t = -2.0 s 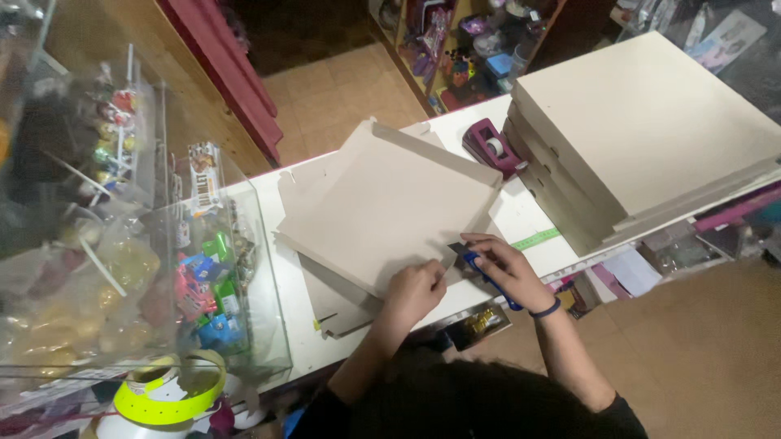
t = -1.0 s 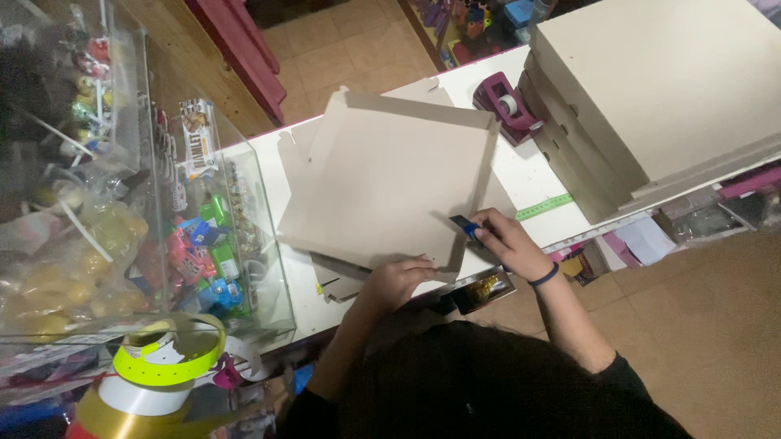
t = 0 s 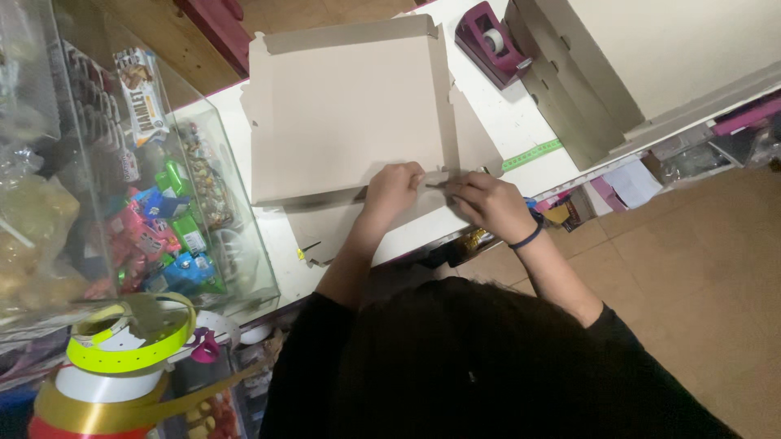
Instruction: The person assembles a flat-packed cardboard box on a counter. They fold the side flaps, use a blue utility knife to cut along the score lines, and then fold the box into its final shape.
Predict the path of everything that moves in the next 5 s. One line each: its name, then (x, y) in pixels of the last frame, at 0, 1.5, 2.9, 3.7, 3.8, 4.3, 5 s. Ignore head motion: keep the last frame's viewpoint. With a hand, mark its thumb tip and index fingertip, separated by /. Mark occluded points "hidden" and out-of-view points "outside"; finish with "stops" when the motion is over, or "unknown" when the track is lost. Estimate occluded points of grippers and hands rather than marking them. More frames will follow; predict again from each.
folded cardboard box tray: (350, 112) (351, 117) (332, 126) (361, 135) (360, 134) (366, 133) (359, 128)
blue utility knife: (491, 195) (496, 197) (469, 179) (451, 211) (447, 220) (439, 235) (453, 239)
left hand: (417, 177)/(420, 175) (417, 176)/(420, 179) (332, 217)/(328, 223) (379, 239)/(380, 228) (378, 236)/(379, 225) (365, 227)/(367, 219) (372, 218)/(366, 216)
right hand: (453, 198)/(452, 194) (461, 197)/(457, 192) (458, 185)/(454, 174) (438, 216)/(429, 207) (431, 223)/(422, 215) (416, 241)/(406, 235) (431, 244)/(422, 239)

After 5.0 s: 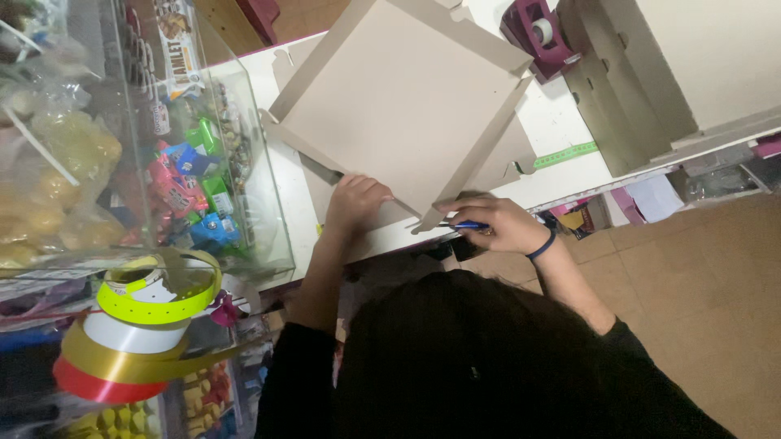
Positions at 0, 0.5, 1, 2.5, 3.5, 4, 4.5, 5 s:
folded cardboard box tray: (397, 104) (375, 97) (379, 94) (380, 98) (375, 102) (390, 116) (380, 101) (385, 83)
blue utility knife: (482, 227) (519, 208) (528, 181) (578, 149) stops
left hand: (397, 198)/(389, 196) (427, 171)/(420, 176) (446, 167)/(452, 167) (450, 168)/(449, 169) (416, 193)/(421, 180) (340, 235)/(349, 228) (437, 216)/(444, 215) (430, 180)/(432, 178)
right hand: (458, 230)/(449, 223) (490, 209)/(480, 201) (481, 192)/(477, 184) (490, 170)/(485, 170) (463, 178)/(463, 179) (510, 148)/(496, 145) (480, 152)/(454, 141) (470, 186)/(465, 185)

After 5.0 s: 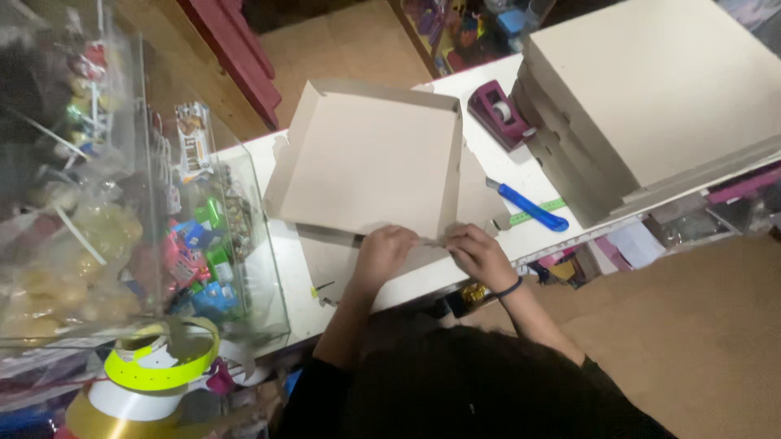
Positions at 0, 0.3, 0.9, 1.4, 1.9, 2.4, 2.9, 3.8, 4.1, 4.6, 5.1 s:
folded cardboard box tray: (370, 162) (371, 158) (370, 158) (379, 180) (370, 201) (363, 203) (365, 192) (365, 189) (365, 192) (368, 189) (377, 194)
left hand: (415, 242)/(416, 240) (414, 234)/(415, 233) (406, 237)/(409, 230) (318, 264)/(322, 257) (444, 290)/(442, 269) (445, 272)/(444, 271) (426, 255)/(427, 253) (434, 252)/(433, 253) (435, 255)/(437, 253) (400, 266)/(401, 260) (336, 294)/(345, 281)
right hand: (450, 246)/(445, 245) (439, 241)/(441, 241) (423, 247)/(426, 228) (465, 246)/(458, 240) (462, 216)/(450, 210) (470, 259)/(457, 259) (462, 256)/(462, 255) (452, 252)/(450, 253) (463, 248)/(460, 242) (454, 244)/(452, 245) (481, 216)/(479, 222)

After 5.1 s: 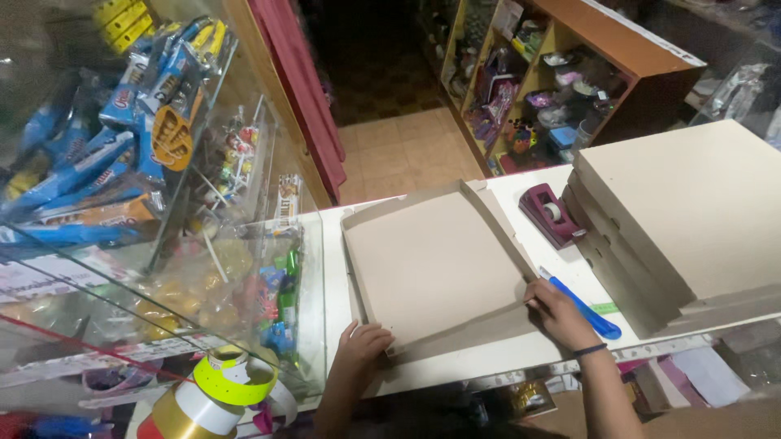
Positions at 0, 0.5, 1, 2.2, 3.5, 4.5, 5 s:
folded cardboard box tray: (433, 265) (429, 257) (447, 249) (449, 248) outside (701, 205) (701, 205)
flat cardboard box blank: (476, 332) (476, 332) (476, 332) (476, 332) (441, 267) (438, 272) (434, 269)
left hand: (381, 354)/(392, 341) (466, 348)/(458, 347) (483, 328)/(482, 327) (488, 329)/(486, 318) (524, 340)/(518, 324) (481, 347)/(471, 315) (391, 310)/(366, 293)
right hand: (530, 300)/(527, 305) (493, 315)/(480, 298) (519, 335)/(518, 337) (488, 331)/(489, 331) (696, 291)/(700, 283) (544, 324)/(545, 301) (533, 308)/(542, 290)

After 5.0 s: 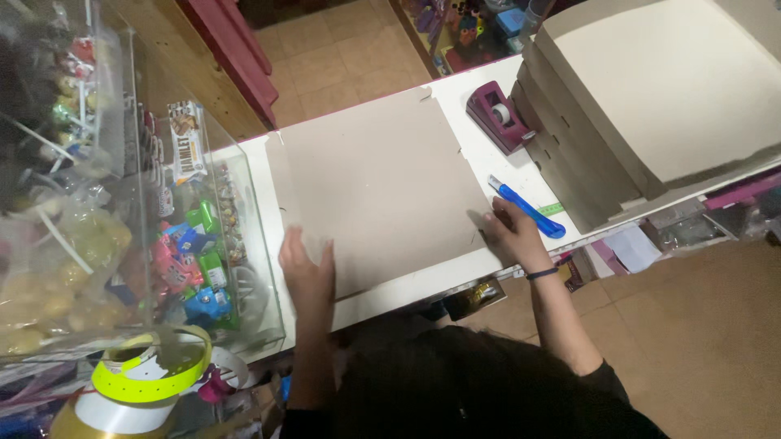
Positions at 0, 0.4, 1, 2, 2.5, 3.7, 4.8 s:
flat cardboard box blank: (378, 193) (376, 202) (315, 171) (374, 197) (379, 195) (377, 194) (379, 186)
left hand: (336, 246)/(305, 231) (299, 239)/(278, 240) (197, 183)/(223, 185) (299, 244)/(284, 244) (421, 287)/(406, 246) (407, 251)/(411, 231) (378, 298)/(335, 259)
right hand: (483, 220)/(492, 200) (475, 218)/(487, 194) (445, 233)/(432, 224) (477, 218)/(484, 192) (475, 262)/(469, 232) (417, 273)/(410, 252) (429, 273)/(449, 233)

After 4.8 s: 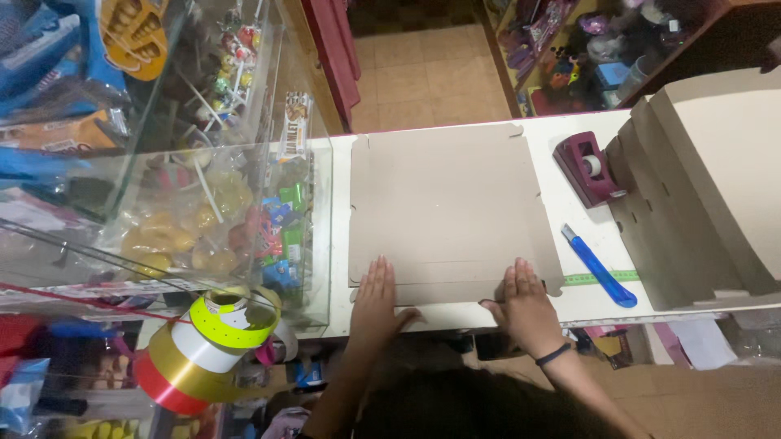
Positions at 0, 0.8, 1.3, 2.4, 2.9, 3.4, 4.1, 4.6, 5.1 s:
left hand: (423, 314)/(391, 265) (433, 291)/(415, 259) (487, 278)/(486, 263) (485, 273)/(488, 271) (485, 278)/(499, 261) (484, 283)/(505, 265) (465, 289)/(470, 265) (374, 296)/(345, 273) (370, 295)/(380, 282)
right hand: (480, 304)/(509, 270) (555, 304)/(543, 276) (559, 297)/(553, 278) (563, 278)/(562, 265) (550, 276)/(553, 261) (541, 296)/(544, 277) (530, 285)/(529, 270) (438, 297)/(433, 279) (441, 297)/(435, 281)

